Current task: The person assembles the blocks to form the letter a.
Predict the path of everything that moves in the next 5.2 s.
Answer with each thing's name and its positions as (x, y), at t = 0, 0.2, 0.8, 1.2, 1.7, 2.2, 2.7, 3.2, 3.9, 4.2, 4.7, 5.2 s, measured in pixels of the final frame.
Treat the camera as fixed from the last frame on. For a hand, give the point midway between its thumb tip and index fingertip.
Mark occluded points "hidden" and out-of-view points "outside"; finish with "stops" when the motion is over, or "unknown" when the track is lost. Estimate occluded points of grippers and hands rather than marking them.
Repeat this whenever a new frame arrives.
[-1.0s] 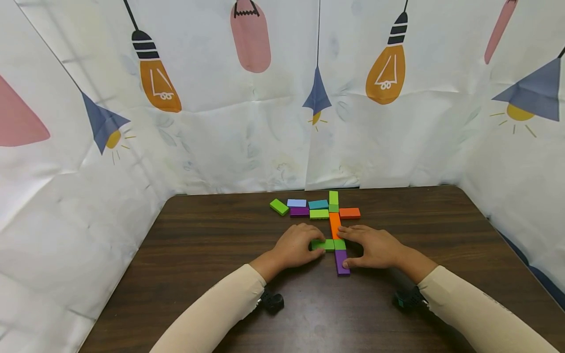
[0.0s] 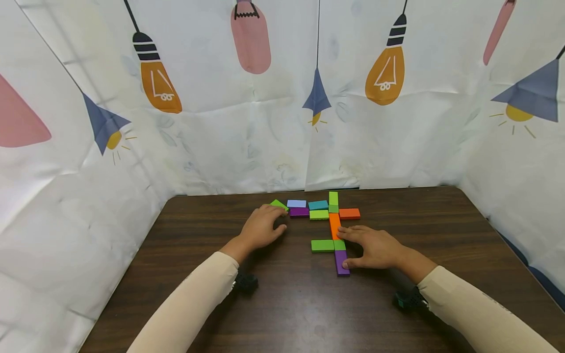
green rectangular block: (279, 205) (280, 207) (279, 208) (277, 215) (276, 220) (279, 223) (285, 232) (291, 238) (298, 244) stops
left hand: (278, 221) (274, 218) (272, 218) (267, 221) (266, 224) (270, 226) (278, 235) (284, 242) (290, 249) (292, 250) stops

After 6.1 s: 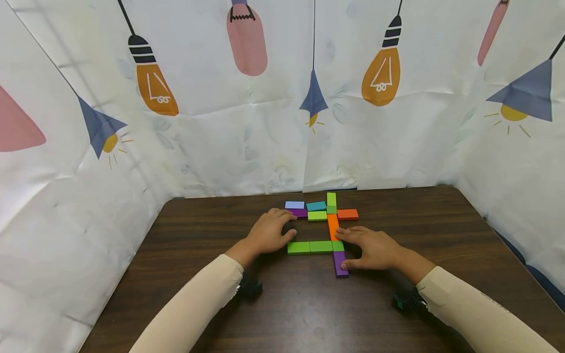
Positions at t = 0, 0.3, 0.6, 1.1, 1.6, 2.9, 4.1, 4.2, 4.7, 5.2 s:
light blue block: (295, 205) (295, 205) (295, 204) (289, 205) (277, 207) (268, 221) (278, 249) (279, 251) (281, 258) (283, 260)
left hand: (288, 227) (287, 219) (287, 217) (280, 214) (268, 213) (259, 225) (268, 254) (269, 257) (271, 264) (274, 267)

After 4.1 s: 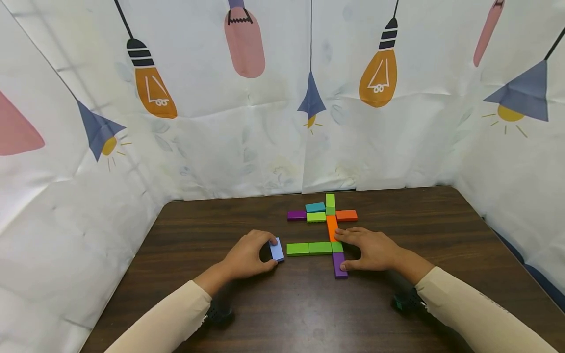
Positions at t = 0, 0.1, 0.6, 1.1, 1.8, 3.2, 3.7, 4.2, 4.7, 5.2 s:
light blue block: (277, 250) (278, 252) (280, 259) stops
teal block: (315, 207) (315, 207) (315, 207) (315, 207) (315, 207) (315, 207) (315, 206) (304, 203) (285, 203) (279, 207)
left hand: (267, 256) (268, 258) (270, 265) (273, 268) (274, 265) (305, 224) (309, 220) (296, 214) (278, 211) (268, 214)

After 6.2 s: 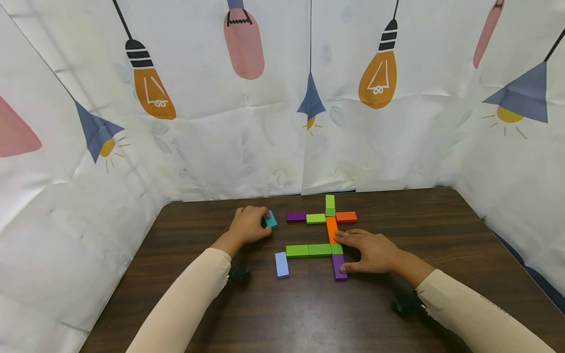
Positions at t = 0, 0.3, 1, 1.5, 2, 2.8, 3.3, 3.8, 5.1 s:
teal block: (271, 220) (271, 225) (277, 241) (279, 255) (284, 268) (289, 287) (289, 295) (292, 293) (295, 289)
left hand: (261, 224) (260, 228) (266, 248) (268, 263) (273, 277) (278, 296) (280, 304) (276, 295) (277, 292)

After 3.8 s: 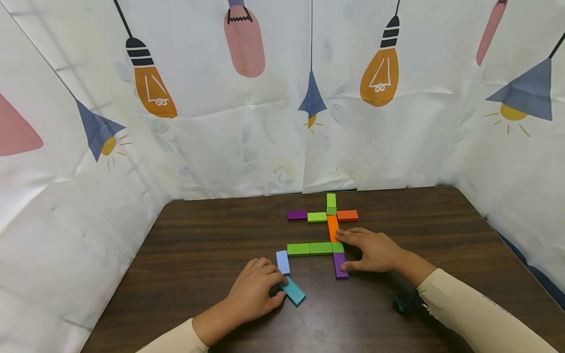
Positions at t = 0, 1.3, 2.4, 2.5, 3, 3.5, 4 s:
red-orange block: (348, 215) (348, 215) (347, 216) (347, 216) (355, 218) (362, 219) (353, 231)

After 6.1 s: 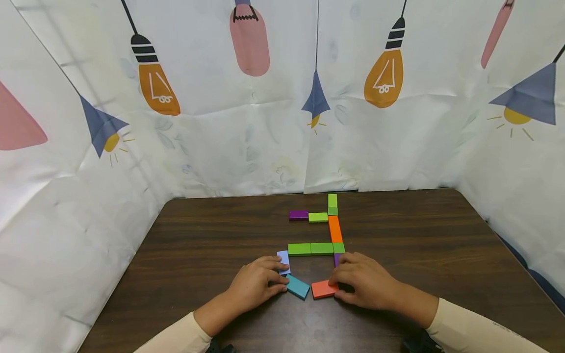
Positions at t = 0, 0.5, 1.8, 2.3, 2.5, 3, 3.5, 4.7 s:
small green square block: (333, 211) (333, 211) (333, 211) (333, 211) (332, 211) (347, 214) (358, 219) (355, 243)
right hand: (325, 294) (324, 295) (338, 226) (334, 218) (335, 219) (344, 221) (356, 224) (354, 251)

